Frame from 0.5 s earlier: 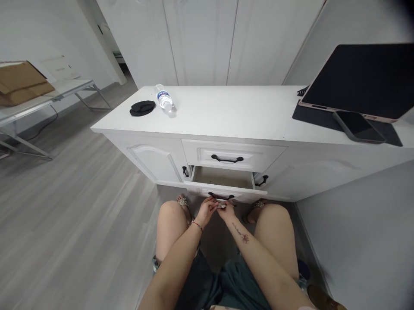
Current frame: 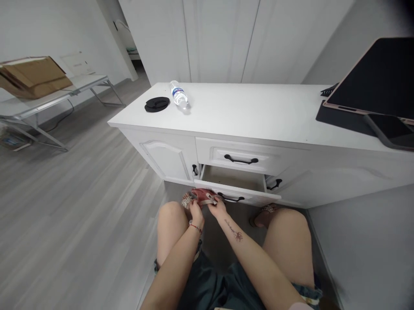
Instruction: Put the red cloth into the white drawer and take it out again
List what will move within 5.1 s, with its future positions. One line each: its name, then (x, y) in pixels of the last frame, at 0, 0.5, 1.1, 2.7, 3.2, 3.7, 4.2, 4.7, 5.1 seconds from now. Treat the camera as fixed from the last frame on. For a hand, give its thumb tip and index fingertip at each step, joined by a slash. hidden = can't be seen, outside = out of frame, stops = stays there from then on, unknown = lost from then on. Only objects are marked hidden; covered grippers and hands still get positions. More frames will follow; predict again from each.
red cloth with white lettering: (203, 196) (219, 192) (244, 198) (254, 211) (246, 216) (236, 222) (228, 233) (230, 233) (237, 231)
white drawer with black handle: (232, 195) (232, 195) (232, 193) (233, 176) stops
right hand: (212, 195)/(214, 194) (231, 195)/(231, 192) (258, 200)/(257, 194) (260, 208)/(261, 206) unknown

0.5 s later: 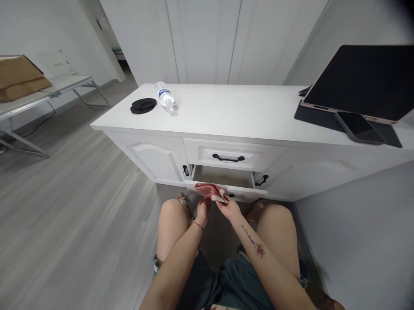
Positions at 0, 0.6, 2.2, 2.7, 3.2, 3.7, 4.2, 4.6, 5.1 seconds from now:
red cloth with white lettering: (210, 191) (234, 195) (243, 208) (235, 213) (226, 219) (218, 231) (221, 231) (227, 229) (234, 226)
white drawer with black handle: (225, 193) (222, 192) (223, 175) stops
left hand: (210, 200)/(210, 199) (219, 197)/(217, 198) (221, 175)/(219, 178) (230, 191)/(228, 195) (208, 203)/(215, 208) (205, 214)/(210, 213) (211, 218)/(209, 217) unknown
right hand: (221, 194)/(221, 191) (246, 197)/(246, 191) (249, 204)/(250, 202) unknown

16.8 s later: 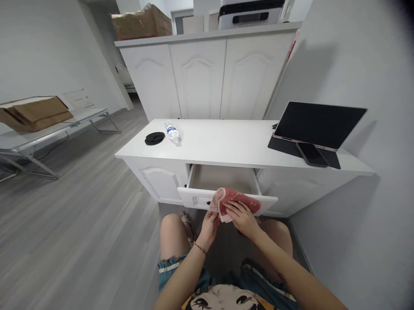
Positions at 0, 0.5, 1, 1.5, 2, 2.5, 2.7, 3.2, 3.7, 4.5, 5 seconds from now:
red cloth with white lettering: (235, 204) (256, 209) (257, 212) (239, 216) (208, 214) (189, 206) (192, 202) (214, 204) (244, 206) (247, 215) (236, 221)
white drawer with black handle: (224, 201) (223, 202) (223, 202) (223, 201) (223, 202) (223, 202) (223, 202) (223, 202) (223, 202) (223, 196) (222, 187)
left hand: (218, 210)/(218, 208) (218, 209)/(216, 210) (218, 209)/(216, 210) (217, 209)/(215, 210) (206, 219)/(205, 219) (195, 227)/(196, 230) (197, 226)/(198, 230) (208, 219)/(207, 219) (217, 208)/(215, 211) (219, 199)/(216, 204) (219, 189)/(216, 194)
right hand: (232, 213)/(223, 210) (250, 216)/(247, 210) (247, 219)/(247, 210) (237, 214)/(242, 210) (213, 211)/(216, 209) (201, 204)/(202, 202) (206, 202)/(205, 197) (230, 203)/(228, 197) (258, 207)/(260, 200) (257, 213)/(258, 212) (244, 215)/(243, 215)

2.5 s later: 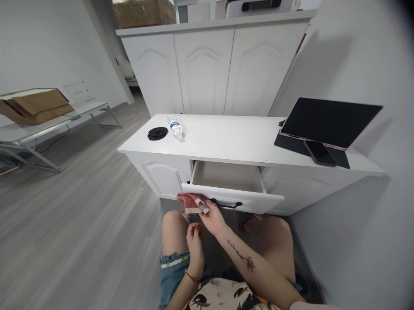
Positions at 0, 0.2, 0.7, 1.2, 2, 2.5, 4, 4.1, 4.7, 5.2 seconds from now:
red cloth with white lettering: (193, 202) (196, 199) (218, 201) (249, 204) (250, 213) (240, 218) hidden (236, 235) (228, 258) (225, 232)
white drawer with black handle: (227, 200) (227, 200) (227, 200) (227, 199) (227, 193) (226, 185) (225, 172) stops
left hand: (199, 223)/(199, 227) (201, 222)/(201, 226) (212, 216)/(210, 216) (221, 205)/(219, 208) (223, 196)/(220, 201) (223, 186)/(220, 191) (227, 194)/(225, 193) (228, 210)/(229, 211) (214, 239)/(219, 238) (212, 217)/(220, 220)
right hand: (205, 201)/(206, 199) (210, 198)/(209, 194) (235, 201)/(232, 194) (263, 205)/(265, 198) (261, 211)/(262, 209) (248, 213)/(247, 212) unknown

